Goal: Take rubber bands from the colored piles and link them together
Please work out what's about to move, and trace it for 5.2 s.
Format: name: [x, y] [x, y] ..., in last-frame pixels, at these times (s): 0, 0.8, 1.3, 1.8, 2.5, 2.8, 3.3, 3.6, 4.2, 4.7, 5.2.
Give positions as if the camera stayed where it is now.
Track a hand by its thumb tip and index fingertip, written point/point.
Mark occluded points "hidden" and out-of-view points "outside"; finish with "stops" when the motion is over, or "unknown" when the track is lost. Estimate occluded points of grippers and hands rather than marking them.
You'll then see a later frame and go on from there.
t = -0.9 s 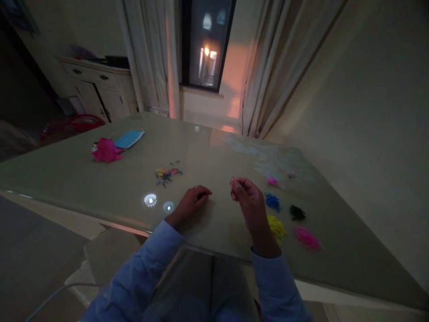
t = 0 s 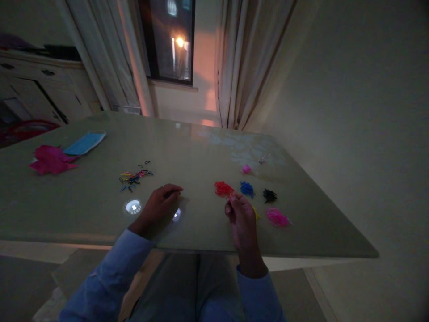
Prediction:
left hand: [179, 192]/[182, 191] [180, 192]/[182, 191] [179, 192]/[182, 192] [178, 192]/[183, 192] [177, 192]/[183, 191] [171, 189]/[177, 188] [122, 171]/[130, 169] [125, 175]/[131, 174] [127, 174]/[128, 179] [120, 174]/[125, 177] [120, 169]/[125, 170]
right hand: [230, 196]/[231, 201] [232, 196]/[231, 199] [232, 184]/[230, 187] [229, 186]/[226, 189] [206, 212]/[203, 207] [207, 211]/[205, 209] [206, 213]/[203, 211] stops

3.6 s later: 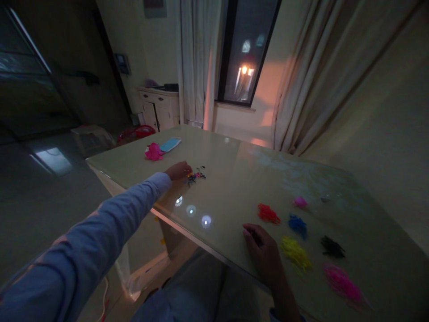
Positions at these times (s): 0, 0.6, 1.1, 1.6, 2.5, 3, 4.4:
red rubber band: hidden hidden hidden hidden [192, 171] [205, 168] [258, 200]
left hand: [187, 173]/[191, 174] [189, 173]/[188, 176] [186, 172]/[187, 175] [187, 168]/[189, 169] [183, 176]/[188, 176] [209, 170]/[202, 174] [260, 202]/[256, 204]

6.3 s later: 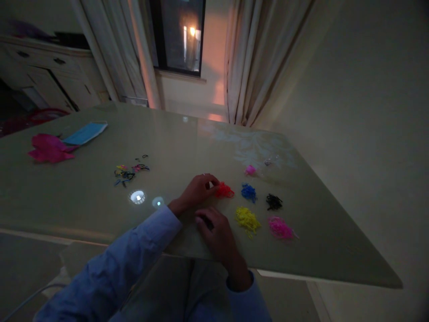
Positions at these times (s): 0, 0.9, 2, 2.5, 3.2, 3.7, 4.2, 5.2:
pink rubber band: hidden [135, 168] [135, 167] [134, 167] [144, 165] [194, 194] [207, 200] [203, 201]
left hand: [218, 188]/[219, 188] [165, 191]/[172, 194] [170, 192]/[176, 189] [169, 192]/[175, 191] [167, 191]/[176, 191] [164, 191]/[172, 192] stops
right hand: [198, 219]/[193, 216] [198, 216]/[196, 213] [139, 167]/[139, 170] [140, 165]/[140, 168] [148, 162]/[152, 164] [198, 195]/[201, 191] [211, 201]/[211, 199] [206, 201]/[202, 199]

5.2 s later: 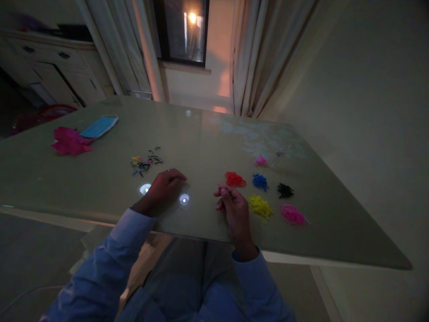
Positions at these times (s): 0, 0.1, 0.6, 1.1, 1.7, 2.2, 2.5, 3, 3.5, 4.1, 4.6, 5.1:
pink rubber band: [220, 189] [219, 189] [217, 189] [220, 190] [303, 223] [308, 222] hidden hidden hidden hidden hidden hidden
left hand: [179, 179]/[185, 181] [179, 179]/[185, 181] [178, 179]/[185, 181] [179, 178]/[184, 180] [181, 179]/[184, 180] [180, 178]/[182, 181] [179, 178]/[182, 180] [181, 180]/[183, 181] [182, 179]/[184, 181] [176, 178]/[184, 179] [150, 165]/[157, 162] [136, 158]/[140, 158]
right hand: [222, 189]/[217, 188] [222, 188]/[217, 188] [220, 189]/[216, 191] [223, 189]/[218, 191] [309, 225]/[304, 221] [314, 224]/[308, 219] [307, 222]/[305, 218] [309, 223]/[306, 218] [290, 220]/[287, 215] [216, 206]/[210, 206] stops

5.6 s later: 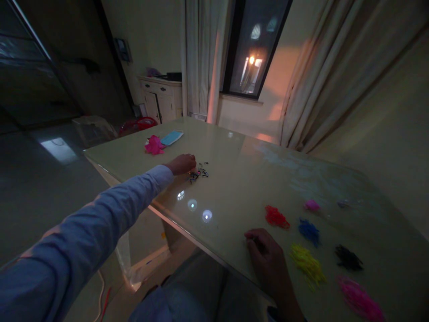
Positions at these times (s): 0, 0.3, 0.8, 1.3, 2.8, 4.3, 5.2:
pink rubber band: [194, 168] [201, 164] [218, 179] [247, 199] [266, 207] [378, 298] hidden
left hand: [194, 168]/[193, 171] [201, 163]/[199, 166] [216, 176]/[214, 179] [244, 194]/[242, 199] [262, 201]/[262, 207] [366, 291]/[367, 299] [323, 260]/[349, 274]

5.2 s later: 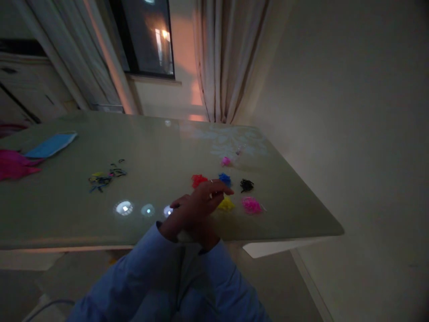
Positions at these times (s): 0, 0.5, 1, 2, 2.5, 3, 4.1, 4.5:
pink rubber band: hidden hidden [99, 176] [110, 176] [111, 176] [111, 175] [116, 173] [135, 182]
left hand: [220, 195]/[233, 195] [148, 197]/[159, 194] [139, 201]/[152, 197] [145, 201]/[156, 199] [146, 201]/[156, 199] [146, 201]/[155, 200] [143, 200]/[154, 195] [139, 198]/[150, 196]

